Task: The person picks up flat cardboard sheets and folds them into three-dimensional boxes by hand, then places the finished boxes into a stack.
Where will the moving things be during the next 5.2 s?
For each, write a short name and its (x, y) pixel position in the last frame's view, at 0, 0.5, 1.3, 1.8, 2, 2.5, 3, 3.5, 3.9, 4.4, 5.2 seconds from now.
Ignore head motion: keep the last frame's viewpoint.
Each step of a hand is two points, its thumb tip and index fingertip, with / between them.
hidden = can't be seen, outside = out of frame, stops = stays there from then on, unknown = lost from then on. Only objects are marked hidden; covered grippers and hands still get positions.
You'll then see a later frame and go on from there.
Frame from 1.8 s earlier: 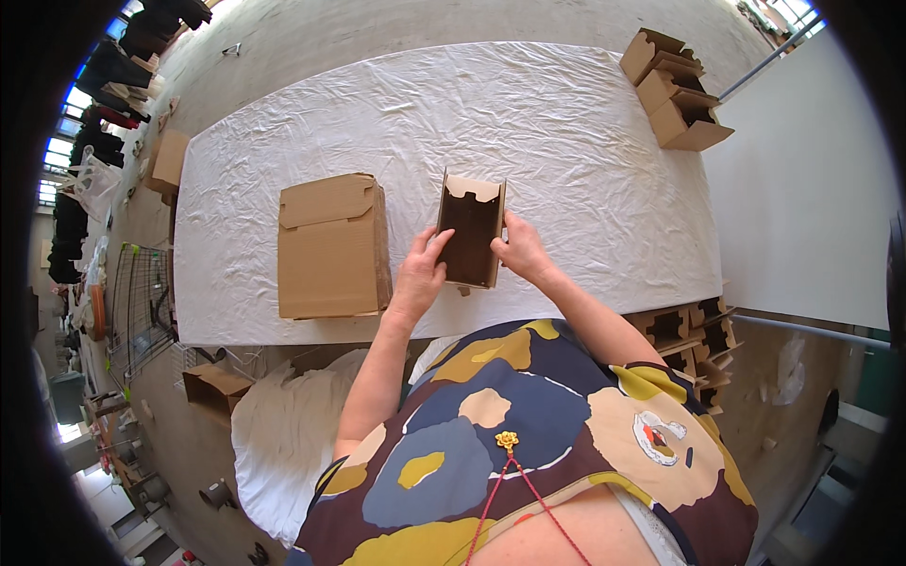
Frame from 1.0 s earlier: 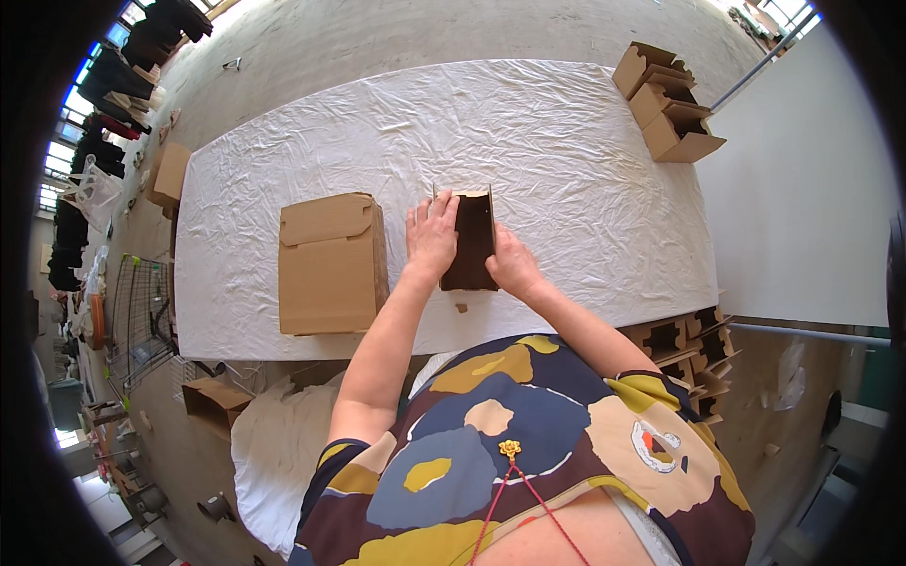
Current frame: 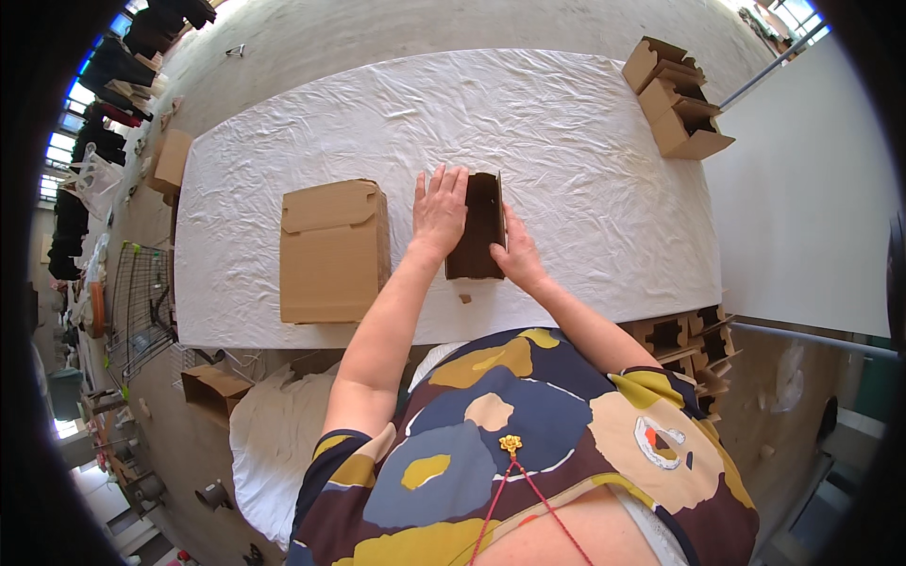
brown cardboard box: (474, 226) (473, 229) (473, 227) (469, 230) (473, 230) (471, 231) (469, 229) (466, 235) (465, 229) (559, 215) (705, 189)
left hand: (461, 206)/(465, 171) (453, 210)/(465, 194) (488, 233)/(483, 196) (482, 258)/(483, 203) (487, 262)/(482, 203) (489, 256)/(484, 203) (464, 228)/(464, 193) (461, 232)/(451, 199) (448, 232)/(430, 215) (548, 239)/(548, 202) (703, 174)/(697, 159)
right hand: (492, 247)/(507, 203) (487, 266)/(494, 246) (499, 245)/(499, 234) (487, 243)/(489, 201) (502, 219)/(507, 193) (490, 207)/(494, 183) (475, 214)/(479, 189) (473, 229)/(476, 198) (471, 232)/(504, 196) (572, 232)/(565, 223) (702, 205)/(700, 199)

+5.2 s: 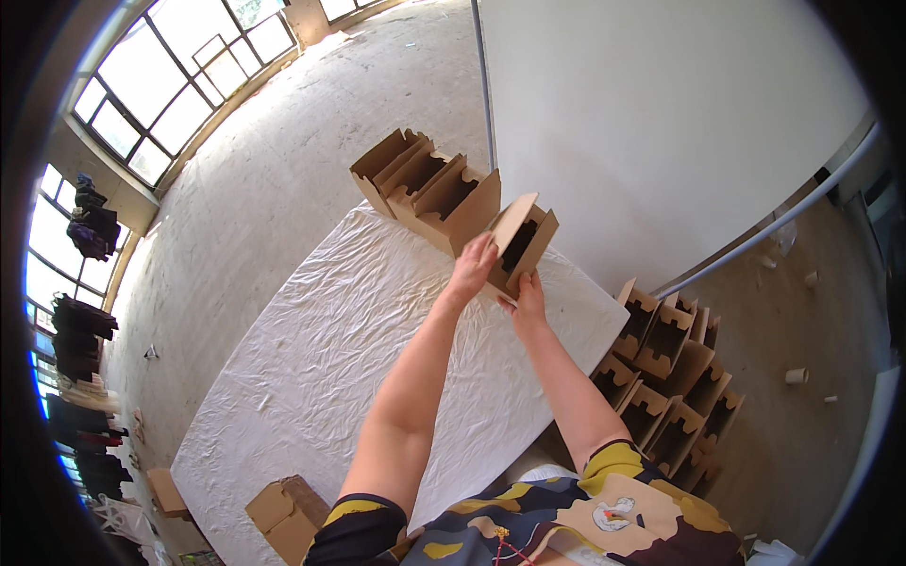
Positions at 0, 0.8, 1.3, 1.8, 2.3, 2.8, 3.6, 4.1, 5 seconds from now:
brown cardboard box: (515, 250) (494, 231) stops
brown foldable cardboard box blank: (290, 521) (290, 521) (290, 521) (300, 519) (307, 525) (323, 513) (366, 463) (362, 465) (370, 464)
left hand: (494, 247)/(485, 230) (388, 459)/(370, 448) (298, 538)/(285, 538) (295, 530)/(263, 523) (298, 536)/(277, 531) (298, 534)/(290, 532) (339, 451)/(339, 437) (332, 443)/(334, 431) (361, 497)/(335, 469)
right hand: (524, 270)/(522, 261) (505, 343)/(501, 338) (376, 475)/(370, 474) (391, 519)/(388, 511) (379, 528)/(377, 520) (369, 488)/(363, 480) (370, 480)/(366, 447) (363, 481)/(356, 444) (369, 432)/(364, 412)

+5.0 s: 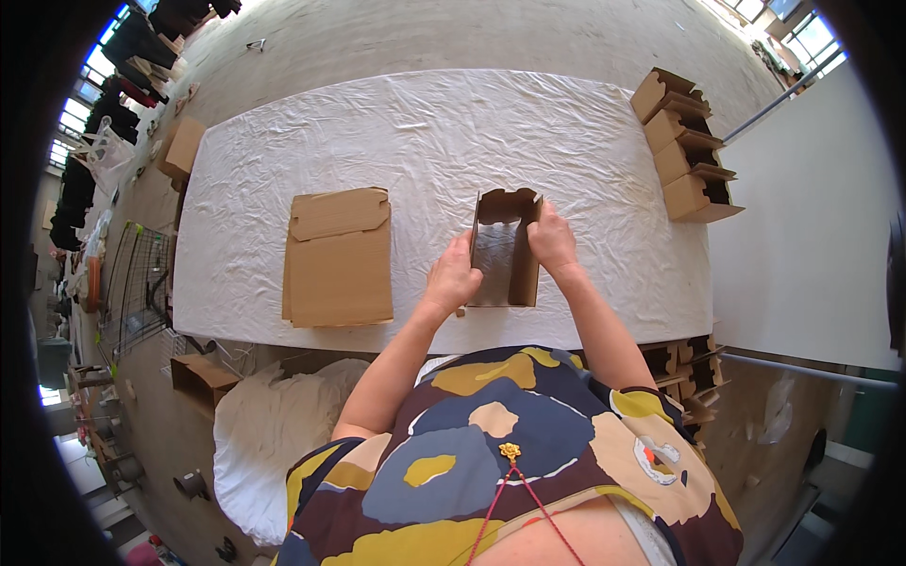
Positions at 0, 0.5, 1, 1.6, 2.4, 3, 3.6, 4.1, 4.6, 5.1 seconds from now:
brown foldable cardboard box blank: (505, 249) (497, 249) (494, 246) (492, 247) (492, 245) (505, 240) (494, 234) stops
left hand: (471, 270)/(471, 227) (468, 268)/(454, 212) (484, 294)/(492, 288) (500, 305)/(516, 299) (502, 272)/(509, 263) (515, 318)/(516, 273) (464, 282)/(469, 273) (467, 258)/(462, 258) (467, 258)/(469, 248) (443, 251)/(452, 238)
right hand: (537, 223)/(542, 207) (523, 221)/(525, 207) (521, 221)/(525, 210) (521, 222)/(524, 211) (519, 224)/(522, 205) (542, 225)/(552, 189) (546, 220)/(547, 213) (544, 219)/(539, 217) (544, 223)/(540, 219) (539, 249)/(544, 246)

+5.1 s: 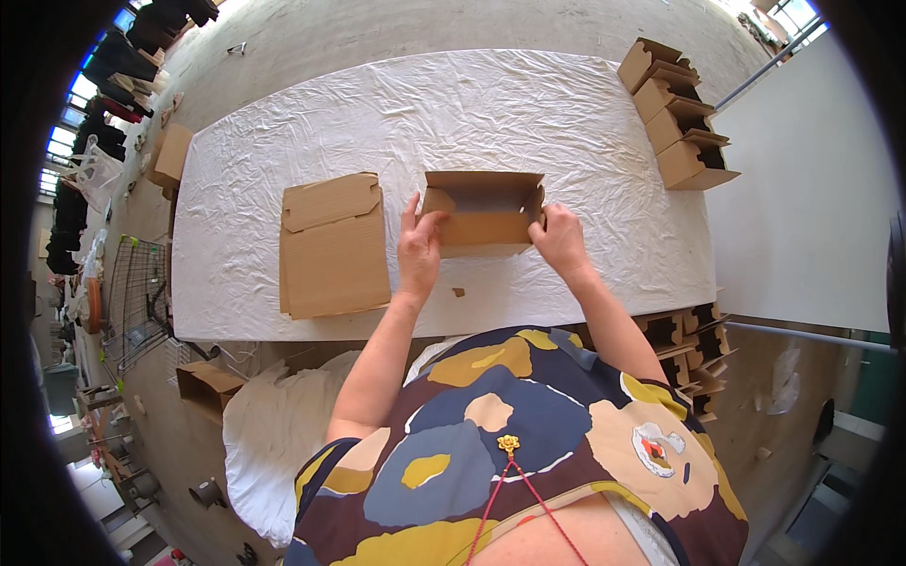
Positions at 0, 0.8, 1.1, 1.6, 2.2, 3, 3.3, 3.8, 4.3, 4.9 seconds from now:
brown foldable cardboard box blank: (483, 212) (482, 209) (485, 206) (490, 202) (494, 189) (493, 190) (493, 193) (486, 203) (495, 206) (506, 206)
left hand: (437, 230)/(446, 216) (443, 212)/(425, 180) (447, 210)/(418, 183) (454, 196)/(438, 170) (516, 246)/(513, 232) (507, 225)/(503, 201) (500, 222)/(457, 171) (471, 220)/(455, 175) (469, 216)/(463, 179) (481, 215)/(475, 185)
right hand: (534, 221)/(540, 218) (519, 238)/(535, 228) (527, 207)/(548, 196) (532, 202)/(532, 210) (543, 202)/(537, 216) (539, 201)/(538, 213) (536, 213)/(535, 217) (498, 251)/(513, 219) (506, 217)/(522, 192) (529, 209)/(547, 182)

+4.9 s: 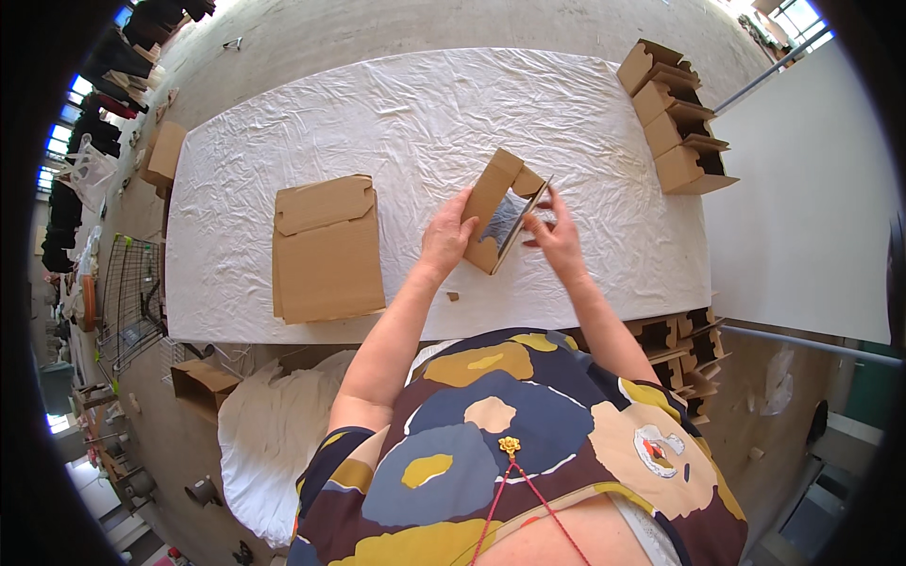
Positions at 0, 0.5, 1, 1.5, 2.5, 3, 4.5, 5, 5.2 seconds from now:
brown foldable cardboard box blank: (503, 211) (504, 220) (503, 233) (504, 234) (501, 230) (481, 239) stops
left hand: (477, 220)/(471, 189) (483, 223)/(473, 199) (479, 257)/(472, 241) (473, 285)/(471, 263) (467, 252)/(446, 208) (452, 235)/(429, 202) (443, 237)/(442, 218) (478, 251)/(478, 232) (482, 260)/(484, 242)
right hand: (525, 215)/(544, 188) (543, 224)/(542, 206) (538, 253)/(538, 243) (541, 260)/(544, 255) (538, 220)/(562, 185) (515, 232)/(527, 199) (517, 273)/(518, 254) (528, 249)/(535, 232) (524, 250)/(537, 236)

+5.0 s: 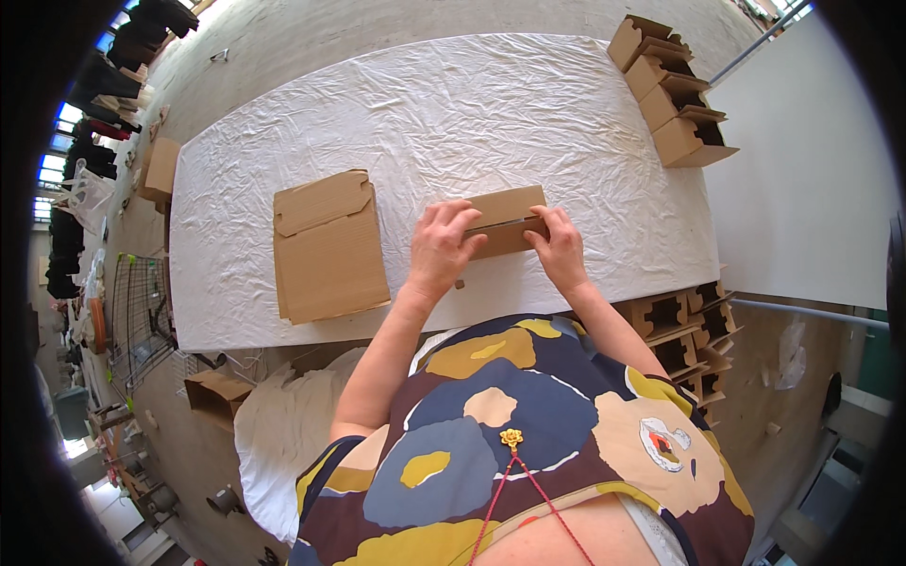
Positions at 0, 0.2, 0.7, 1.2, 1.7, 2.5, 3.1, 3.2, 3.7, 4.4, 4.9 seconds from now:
brown foldable cardboard box blank: (493, 224) (486, 225) (487, 228) (484, 226) (473, 237) stops
left hand: (478, 236)/(476, 216) (483, 244)/(484, 226) (507, 250)/(513, 228) (506, 254)/(512, 220) (496, 265)/(501, 241) (497, 270)/(499, 258) (499, 264)/(500, 255) (500, 263)/(500, 255) (506, 262)/(497, 256) (498, 256)/(488, 253) (502, 249)/(494, 243)
right hand: (529, 231)/(534, 213) (525, 232)/(537, 217) (527, 231)/(535, 221) (535, 215)/(528, 212) (527, 242)/(514, 239) (521, 257)/(518, 257) (516, 256)/(506, 253) (515, 255)/(506, 254) (518, 255)/(511, 255) (528, 255)/(520, 249) (526, 251)/(519, 245)

